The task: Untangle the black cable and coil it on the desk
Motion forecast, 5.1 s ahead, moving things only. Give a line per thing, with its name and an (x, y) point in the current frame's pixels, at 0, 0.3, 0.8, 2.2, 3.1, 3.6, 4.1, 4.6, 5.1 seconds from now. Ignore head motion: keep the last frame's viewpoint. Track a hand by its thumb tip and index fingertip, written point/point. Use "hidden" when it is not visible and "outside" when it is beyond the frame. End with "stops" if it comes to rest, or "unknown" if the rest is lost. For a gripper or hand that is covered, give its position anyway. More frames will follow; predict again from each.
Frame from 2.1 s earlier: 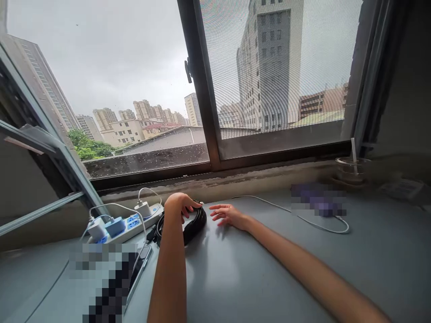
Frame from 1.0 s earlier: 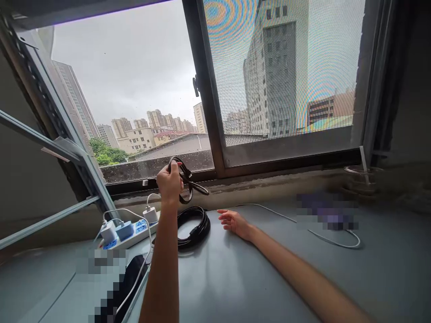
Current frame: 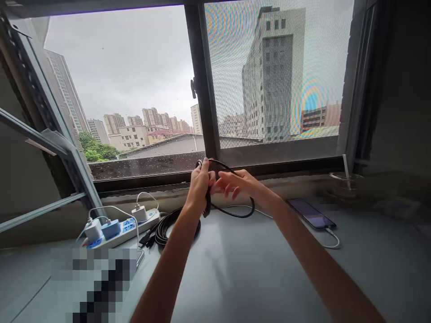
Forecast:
short black cable with plugs: (221, 188) (226, 192) (244, 178) (238, 182) (259, 187) (264, 194) (260, 189) (241, 178) (246, 179)
left hand: (209, 158)/(217, 164) (207, 160)/(216, 163) (197, 165)/(207, 165) unknown
right hand: (219, 174)/(216, 191) (238, 161)/(231, 156) (294, 132)/(287, 131) (285, 138)/(280, 147) (331, 131)/(331, 120) (336, 133)/(336, 118) (339, 132)/(337, 117) (304, 131)/(295, 117) (301, 136)/(296, 131)

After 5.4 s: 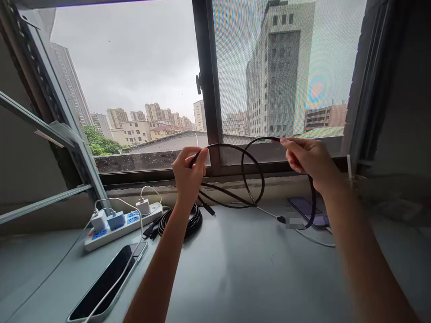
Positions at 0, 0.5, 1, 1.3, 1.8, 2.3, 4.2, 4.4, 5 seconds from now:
short black cable with plugs: (253, 179) (250, 189) (247, 190) (247, 194) (247, 197) (242, 210) (234, 191) (233, 205) (237, 211)
left hand: (208, 151)/(203, 156) (204, 147)/(200, 155) (217, 150)/(214, 162) (219, 151)/(220, 163) (225, 156)/(219, 175) (207, 153)/(204, 169) (173, 146)/(165, 163) (161, 151)/(155, 166) (171, 147)/(160, 168)
right hand: (279, 141)/(280, 150) (255, 157)/(246, 163) (239, 189)/(238, 140) (247, 175)/(234, 163) (250, 165)/(247, 163) (251, 164)/(230, 175) (266, 178)/(266, 163) (273, 172)/(265, 164) (317, 126)/(315, 128)

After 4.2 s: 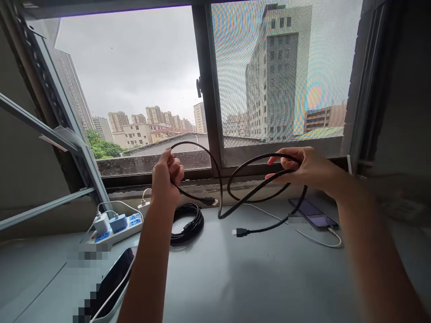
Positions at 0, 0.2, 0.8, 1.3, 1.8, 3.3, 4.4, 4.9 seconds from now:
short black cable with plugs: (236, 193) (235, 206) (238, 212) (250, 218) (285, 188) (265, 192) (264, 169) (275, 185)
left hand: (175, 149)/(167, 166) (163, 154)/(158, 169) (174, 150)/(162, 171) (189, 158)/(190, 171) (223, 187)/(219, 191) (242, 165)/(233, 161) (255, 175)/(260, 212) (238, 172)/(221, 196)
right hand: (267, 179)/(267, 164) (273, 173)/(265, 165) (316, 128)/(314, 130) (340, 124)/(338, 113) (362, 118)/(374, 112) (261, 163)/(251, 149) (283, 134)/(280, 132) (283, 141)/(282, 131)

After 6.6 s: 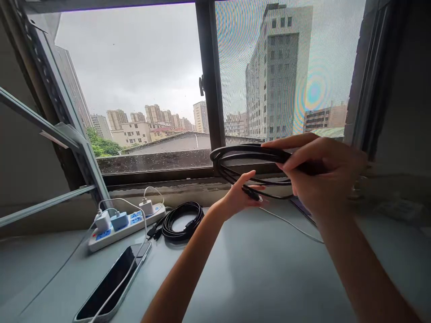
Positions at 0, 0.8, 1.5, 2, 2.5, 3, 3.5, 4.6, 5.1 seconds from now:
short black cable with plugs: (259, 168) (255, 177) (257, 186) (253, 175) (255, 165) (248, 161) (253, 171) (255, 182) (251, 181)
left hand: (254, 172)/(264, 180) (218, 154)/(237, 176) (230, 155)/(232, 175) (219, 151)/(217, 177) (218, 157)/(226, 185) (201, 148)/(214, 181) (217, 146)/(222, 171) (230, 152)/(229, 157) (242, 153)/(244, 158)
right hand: (278, 159)/(282, 173) (260, 150)/(262, 139) (254, 157)/(250, 154) (256, 149)/(260, 145) (279, 131)/(295, 161) (266, 143)/(280, 127) (270, 143)/(263, 137) (260, 153)/(252, 148) (260, 154)/(251, 138)

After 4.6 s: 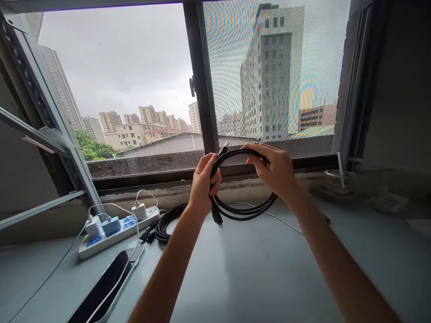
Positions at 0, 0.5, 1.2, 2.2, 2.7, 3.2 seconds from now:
short black cable with plugs: (243, 184) (239, 183) (242, 188) (250, 199) (242, 216) (244, 229)
left hand: (218, 155)/(217, 159) (228, 156)/(231, 160) (232, 159)/(223, 176) (232, 166)/(239, 182) (229, 199)/(227, 206) (228, 218)/(228, 213)
right hand: (248, 155)/(240, 150) (247, 156)/(239, 140) (239, 163)/(250, 174) (241, 169)/(244, 164) (239, 195)/(245, 191) unknown

